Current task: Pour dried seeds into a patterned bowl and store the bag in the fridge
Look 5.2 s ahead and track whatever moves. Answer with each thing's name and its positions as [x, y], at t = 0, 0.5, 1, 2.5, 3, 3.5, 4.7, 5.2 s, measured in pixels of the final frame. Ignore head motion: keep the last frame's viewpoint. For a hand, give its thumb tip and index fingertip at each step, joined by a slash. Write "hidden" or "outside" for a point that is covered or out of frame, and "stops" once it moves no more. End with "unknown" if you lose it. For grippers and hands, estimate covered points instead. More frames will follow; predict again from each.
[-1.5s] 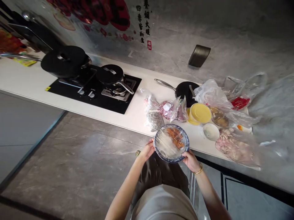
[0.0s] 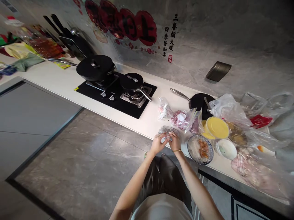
clear zip bag of dried seeds: [167, 134] [169, 134] [168, 135] [165, 128] stops
red and white patterned bowl: hidden hidden hidden hidden hidden hidden [105, 120] [91, 132]
black dish drawer: [82, 129] [82, 129] [82, 129] [82, 129] [86, 124] [88, 122] [86, 136] [84, 129]
left hand: [167, 139]/[168, 137] [161, 138]/[163, 137] [162, 142]/[165, 139] [123, 122]/[124, 119] unknown
right hand: [167, 137]/[166, 136] [173, 141]/[171, 139] [172, 139]/[170, 139] [141, 135]/[143, 128] [110, 127]/[113, 126] [108, 124]/[109, 124] [105, 122]/[104, 124] [89, 134]/[90, 139]

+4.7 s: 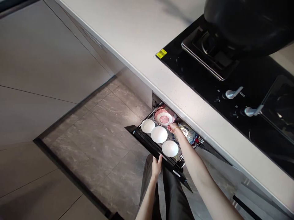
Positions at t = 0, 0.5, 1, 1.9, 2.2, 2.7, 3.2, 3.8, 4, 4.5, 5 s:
red and white patterned bowl: [164, 118] [170, 154] outside outside outside outside stops
black dish drawer: [158, 156] [158, 144] hidden hidden hidden hidden hidden hidden hidden hidden hidden
left hand: [161, 155]/[160, 152] [163, 152]/[165, 148] unknown
right hand: [167, 123]/[166, 125] [179, 168]/[184, 182] outside outside outside outside outside outside outside outside outside

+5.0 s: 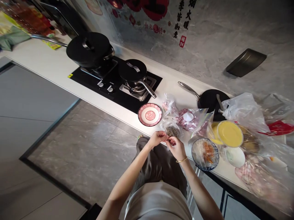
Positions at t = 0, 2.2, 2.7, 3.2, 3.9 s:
clear zip bag of dried seeds: [172, 132] [172, 126] [172, 125] [171, 126] [166, 128]
left hand: [169, 137]/[167, 138] [154, 118]/[161, 117] [152, 118]/[158, 116] [152, 119]/[156, 119] [147, 119]/[154, 119]
right hand: [168, 142]/[168, 139] [162, 127]/[160, 116] unknown

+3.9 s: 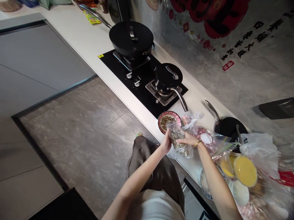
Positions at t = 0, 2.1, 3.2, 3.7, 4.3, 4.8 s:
clear zip bag of dried seeds: [181, 141] [182, 141] [187, 145] [182, 141] [181, 137] [179, 139]
left hand: [171, 129]/[176, 131] [176, 134]/[176, 133] [173, 130]/[173, 131] [168, 125]/[170, 122] [169, 126]/[170, 121] [177, 129]/[177, 128]

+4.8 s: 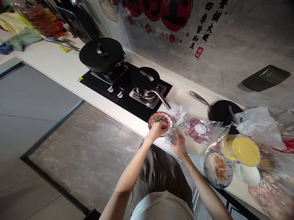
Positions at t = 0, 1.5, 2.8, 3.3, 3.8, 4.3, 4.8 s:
clear zip bag of dried seeds: [173, 137] [182, 142] [188, 143] [184, 139] stops
left hand: [167, 128]/[167, 128] [176, 132]/[178, 132] [186, 139]/[183, 140] [184, 136]/[184, 137] [183, 134]/[180, 135] [184, 139]/[185, 132] [187, 135]/[183, 140]
right hand: [171, 141]/[177, 130] [189, 152]/[189, 153] [194, 147]/[194, 145] [185, 139]/[183, 140] [194, 144]/[192, 145] [187, 146]/[190, 136] [193, 142]/[190, 138]

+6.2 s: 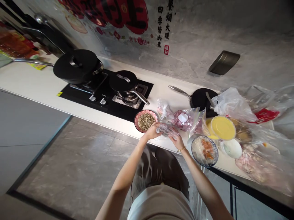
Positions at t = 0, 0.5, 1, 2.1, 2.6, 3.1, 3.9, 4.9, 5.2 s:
clear zip bag of dried seeds: [167, 130] [167, 128] [168, 129] [166, 130] [166, 128] [177, 158] outside outside outside
left hand: [161, 132]/[164, 125] [165, 131]/[164, 130] [166, 129]/[166, 128] [165, 129]/[164, 129] [163, 128]/[161, 113] [178, 147]/[174, 152] unknown
right hand: [169, 136]/[167, 131] [172, 133]/[172, 130] [174, 132]/[173, 132] [169, 132]/[168, 133] [168, 123]/[165, 125] [195, 165]/[189, 153] outside outside outside

